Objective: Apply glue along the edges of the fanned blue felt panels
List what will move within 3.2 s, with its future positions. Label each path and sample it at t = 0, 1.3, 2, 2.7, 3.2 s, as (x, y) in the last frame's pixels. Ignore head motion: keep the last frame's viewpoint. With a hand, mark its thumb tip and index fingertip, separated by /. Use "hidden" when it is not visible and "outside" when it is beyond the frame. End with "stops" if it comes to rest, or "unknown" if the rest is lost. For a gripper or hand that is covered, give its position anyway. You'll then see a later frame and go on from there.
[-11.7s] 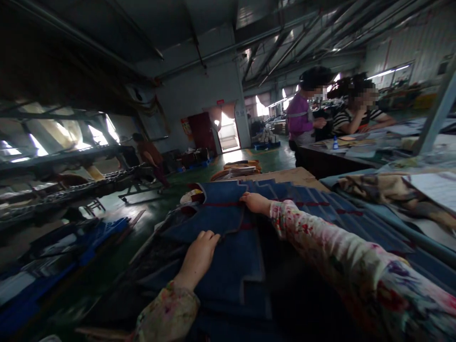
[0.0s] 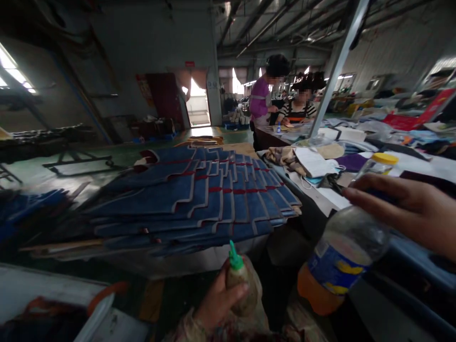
small yellowish glue squeeze bottle: (242, 288) (258, 287) (239, 202) stops
green nozzle cap: (235, 258) (277, 232) (325, 210) (296, 221) (271, 204)
clear plastic bottle with blue label: (343, 255) (306, 293) (351, 286) (315, 289) (307, 286)
blue bottle cap: hidden hidden (337, 228) (306, 239) hidden
left hand: (244, 287)/(243, 262) (260, 277)/(269, 268) (247, 200)/(239, 190) (299, 233)/(301, 219) (268, 207)/(270, 198)
right hand: (342, 195)/(342, 197) (280, 243)/(274, 245) (337, 206)/(324, 228) (294, 219)/(295, 234) (288, 227)/(281, 234)

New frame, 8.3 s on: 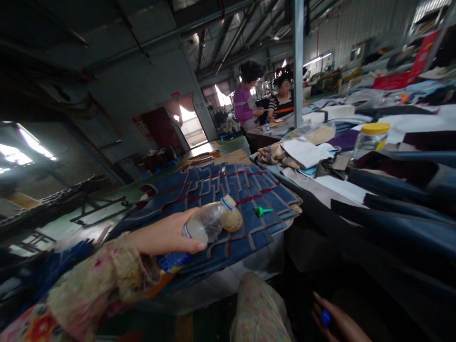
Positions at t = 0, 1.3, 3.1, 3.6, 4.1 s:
clear plastic bottle with blue label: (191, 236) (221, 277) (232, 291) (232, 301) (232, 298)
left hand: (205, 247)/(212, 213) (234, 291)/(239, 254) (243, 307)/(246, 275) (240, 321)/(244, 284) (238, 329)/(248, 278)
right hand: (313, 293)/(316, 309) (265, 237)/(263, 242) (275, 247)/(277, 253) (287, 230)/(285, 239) (290, 238)/(295, 248)

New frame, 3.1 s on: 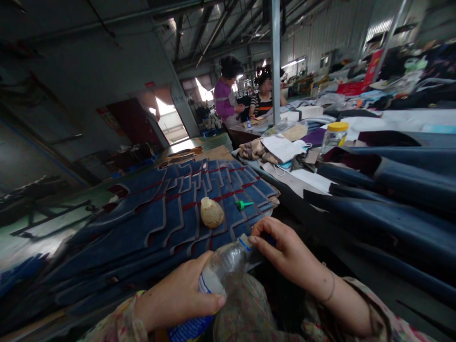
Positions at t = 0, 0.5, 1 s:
clear plastic bottle with blue label: (212, 287) (212, 297) (212, 294)
left hand: (223, 301)/(227, 268) (219, 314)/(225, 278) (218, 323)/(229, 271)
right hand: (254, 238)/(255, 243) (265, 220)/(263, 229) (268, 227)/(272, 237)

